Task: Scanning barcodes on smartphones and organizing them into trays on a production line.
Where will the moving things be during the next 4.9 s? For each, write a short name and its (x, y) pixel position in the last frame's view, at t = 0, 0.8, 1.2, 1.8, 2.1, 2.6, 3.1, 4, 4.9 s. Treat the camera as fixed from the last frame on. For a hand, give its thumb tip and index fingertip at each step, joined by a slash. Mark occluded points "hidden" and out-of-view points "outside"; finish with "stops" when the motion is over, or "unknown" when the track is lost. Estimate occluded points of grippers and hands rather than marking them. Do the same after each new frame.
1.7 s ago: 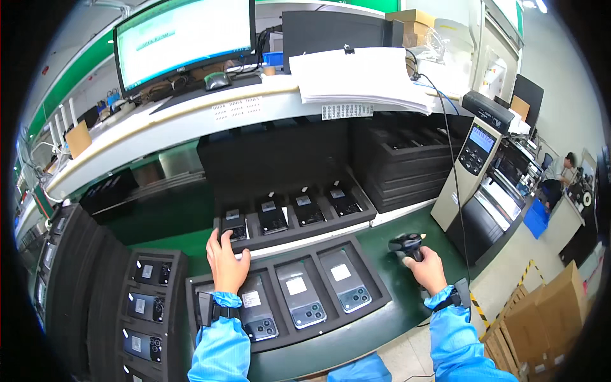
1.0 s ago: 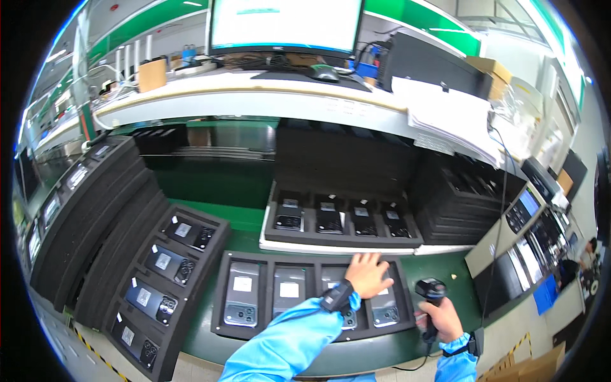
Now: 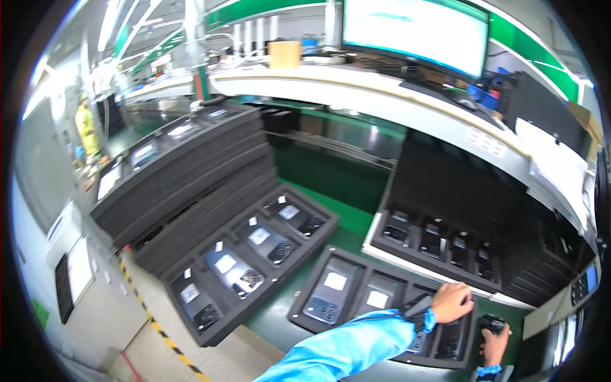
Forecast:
black handheld barcode scanner: (493, 328) (492, 326) (492, 325) (491, 326) (493, 327) (490, 331) (490, 331) (492, 325) (474, 330)
left hand: (469, 304)/(464, 300) (467, 302)/(462, 297) (468, 301)/(462, 297) (468, 300)/(462, 298) (468, 301)/(462, 297) (467, 301)/(460, 299) (472, 305)/(464, 303) (453, 313)/(460, 298) unknown
right hand: (486, 333)/(498, 324) (485, 326)/(496, 320) (486, 326)/(495, 321) (486, 326)/(497, 321) (486, 326)/(495, 321) (555, 318)/(559, 315) (538, 348)/(537, 349) (479, 337)/(505, 316) (461, 337)/(484, 314)

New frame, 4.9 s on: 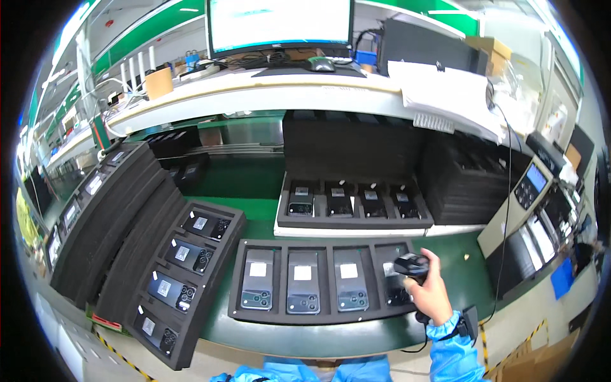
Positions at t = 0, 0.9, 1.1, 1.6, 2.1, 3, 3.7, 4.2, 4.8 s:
black handheld barcode scanner: (412, 270) (448, 260) (448, 256) (446, 257) (446, 256) (445, 263) (445, 263) (445, 263) (440, 259)
left hand: outside (364, 278)/(363, 262) (364, 277)/(364, 262) (363, 272)/(364, 257) (365, 268)/(364, 259) (365, 248)/(360, 244) (364, 249)/(360, 245) (365, 250)/(358, 246) (345, 241)/(343, 233)
right hand: (411, 281)/(426, 252) (446, 269)/(459, 251) (446, 267)/(459, 248) (447, 268)/(459, 248) (446, 267)/(459, 247) (539, 220)/(533, 221) (525, 238)/(524, 244) (375, 301)/(383, 305) (436, 266)/(430, 263)

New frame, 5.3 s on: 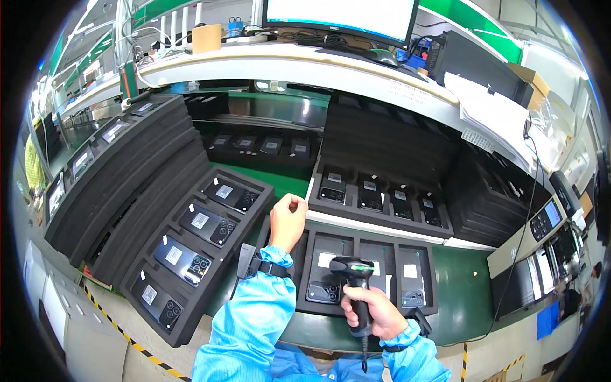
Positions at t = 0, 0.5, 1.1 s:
black handheld barcode scanner: (354, 282) (463, 286) (459, 285)
left hand: (301, 203)/(300, 206) (298, 172)/(291, 159) (310, 161)/(290, 158)
right hand: (349, 291)/(343, 293) (453, 300)/(458, 294) (454, 295)/(456, 294)

